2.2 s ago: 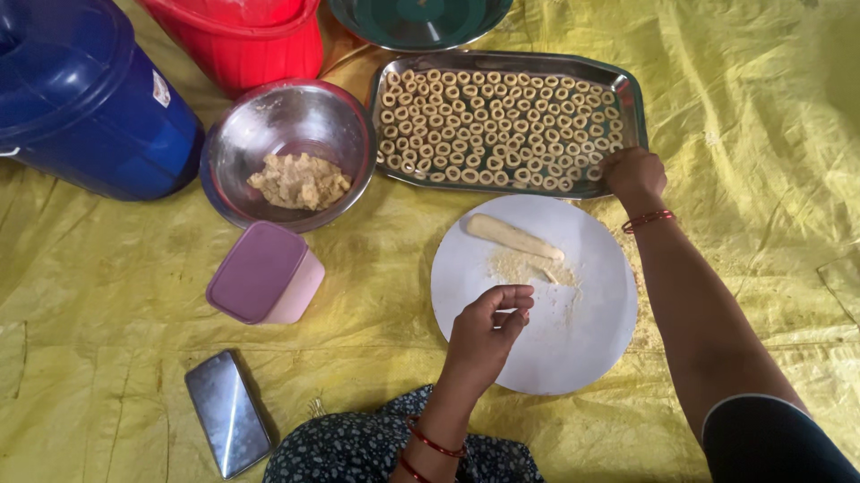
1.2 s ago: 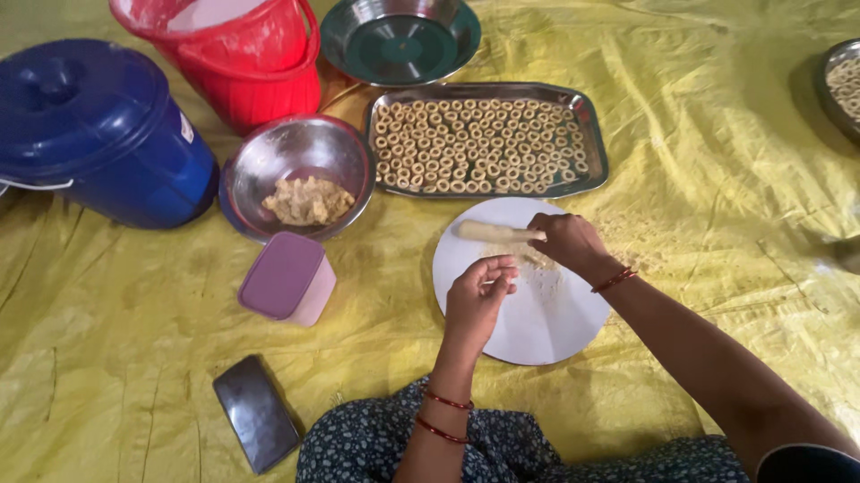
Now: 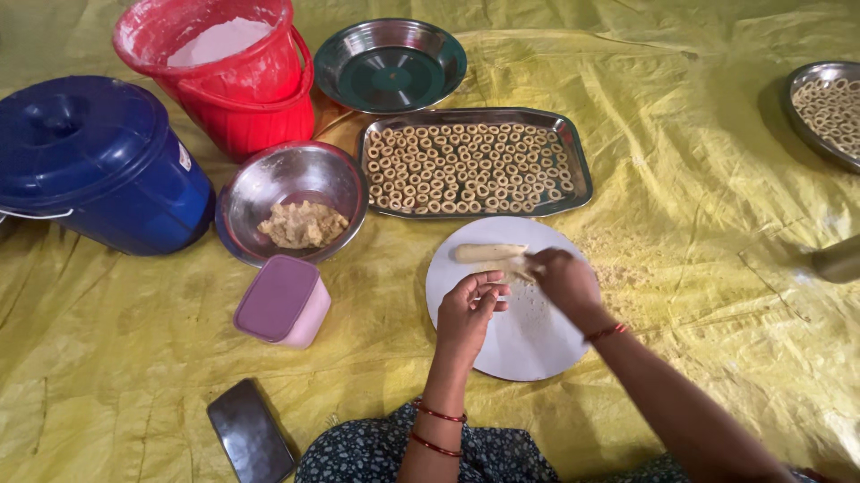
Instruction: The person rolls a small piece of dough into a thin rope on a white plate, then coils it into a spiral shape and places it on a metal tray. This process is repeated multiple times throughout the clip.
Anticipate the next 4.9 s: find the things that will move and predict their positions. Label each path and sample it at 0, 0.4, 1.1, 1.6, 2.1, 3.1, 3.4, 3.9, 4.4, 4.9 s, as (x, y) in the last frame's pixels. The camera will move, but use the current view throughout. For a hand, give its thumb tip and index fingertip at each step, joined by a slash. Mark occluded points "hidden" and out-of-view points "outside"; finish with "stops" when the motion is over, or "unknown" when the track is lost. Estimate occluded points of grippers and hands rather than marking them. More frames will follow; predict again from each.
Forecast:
small dough piece: (523, 275) (528, 286) (530, 293) (532, 298) (516, 322) hidden hidden hidden hidden hidden
left hand: (496, 291)/(501, 278) (492, 290)/(498, 277) (493, 291)/(499, 277) (496, 293)/(502, 278) (500, 298)/(504, 284) (484, 289)/(487, 275) (483, 291)/(489, 278) (480, 284)/(466, 263) (483, 284)/(473, 265) (484, 286)/(480, 268)
right hand: (530, 272)/(529, 253) (532, 286)/(533, 282) (541, 297)/(539, 272) (516, 332)/(532, 291) (521, 307)/(528, 284) (475, 351)/(497, 297) (472, 347)/(498, 294) (469, 352)/(482, 307) (487, 323)/(514, 282) (524, 296)/(543, 266)

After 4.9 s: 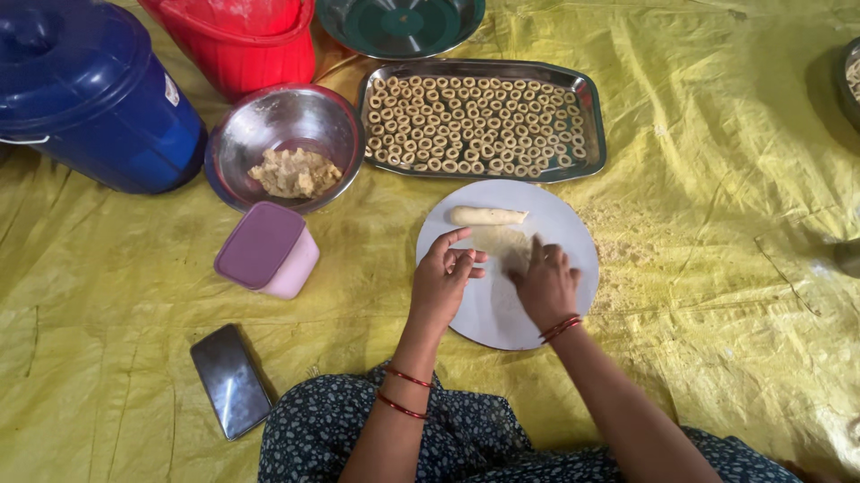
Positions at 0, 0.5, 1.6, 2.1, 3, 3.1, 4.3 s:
small dough piece: hidden hidden (507, 285) (512, 267) (513, 269) (511, 268) (501, 267)
left hand: (471, 252)/(470, 234) (470, 252)/(474, 235) (465, 287)/(461, 272) (477, 299)/(470, 283) (476, 293)/(484, 271) (470, 287)/(477, 270) (472, 285)/(473, 272)
right hand: (517, 268)/(541, 239) (465, 321)/(508, 271) (470, 333)/(508, 281) (478, 317)/(514, 265) (492, 293)/(532, 251) (482, 311)/(527, 268) (470, 310)/(505, 260)

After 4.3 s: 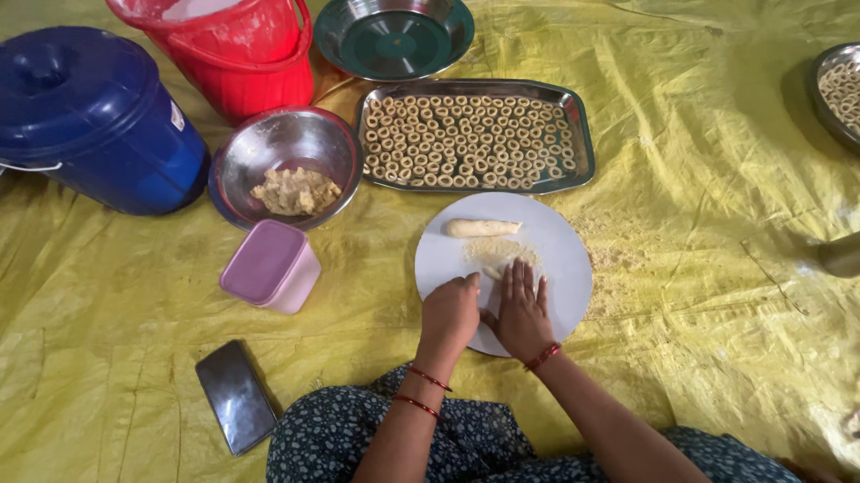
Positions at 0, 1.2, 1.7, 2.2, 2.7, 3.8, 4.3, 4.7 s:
small dough piece: (501, 276) (501, 301) (501, 293) (501, 294) (502, 276) (500, 284) (499, 289) (505, 284)
left hand: (474, 294)/(475, 282) (479, 298)/(470, 268) (477, 305)/(470, 295) (475, 305)/(467, 304) (471, 304)/(467, 307) (466, 308)/(460, 314) stops
right hand: (473, 319)/(505, 269) (473, 345)/(513, 300) (481, 334)/(518, 292) (482, 339)/(523, 296) (489, 312)/(532, 269) (481, 332)/(506, 285) (474, 345)/(511, 295) (474, 328)/(514, 281)

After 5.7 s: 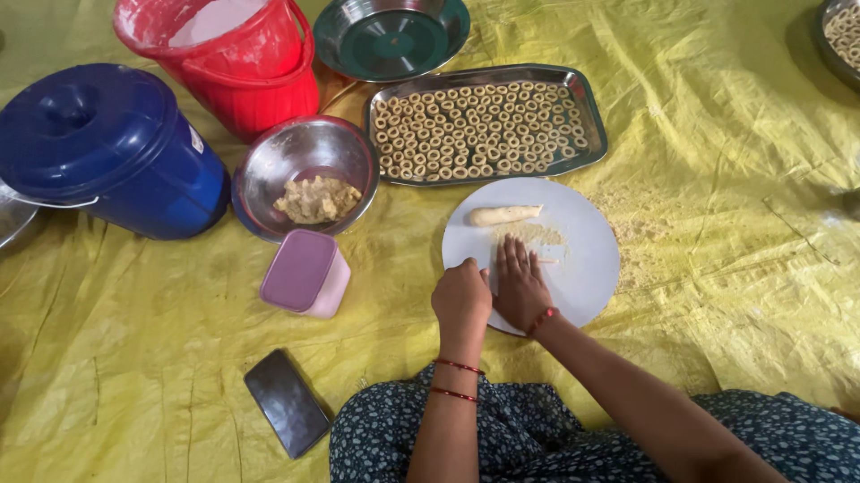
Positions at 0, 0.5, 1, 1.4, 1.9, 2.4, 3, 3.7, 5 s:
right hand: (484, 275)/(503, 238) (478, 280)/(490, 241) (479, 278)/(491, 241) (481, 334)/(505, 280) (487, 338)/(508, 281) (481, 324)/(493, 272) (491, 329)/(513, 272) (493, 343)/(518, 281) (484, 322)/(514, 268)

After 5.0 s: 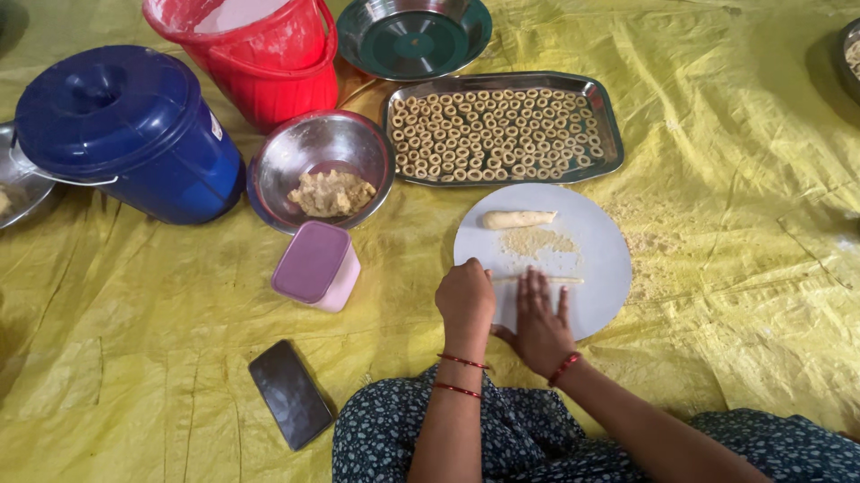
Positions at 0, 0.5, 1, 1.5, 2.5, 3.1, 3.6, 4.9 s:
right hand: (490, 329)/(523, 277) (509, 328)/(539, 277) (514, 306)/(543, 259) (525, 295)/(557, 248) (551, 328)/(585, 278) (550, 309)/(572, 268) (520, 321)/(546, 270) (499, 302)/(523, 256)

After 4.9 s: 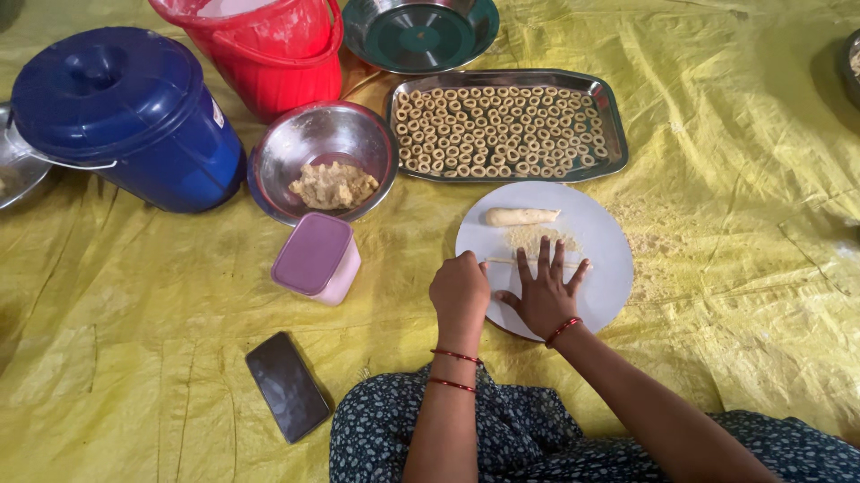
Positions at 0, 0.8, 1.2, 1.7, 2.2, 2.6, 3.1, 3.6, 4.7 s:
right hand: (496, 296)/(522, 251) (484, 321)/(499, 269) (485, 303)/(502, 256) (479, 295)/(488, 253) (566, 302)/(597, 258) (547, 296)/(576, 256) (541, 315)/(582, 271) (544, 311)/(576, 269) (532, 309)/(568, 261)

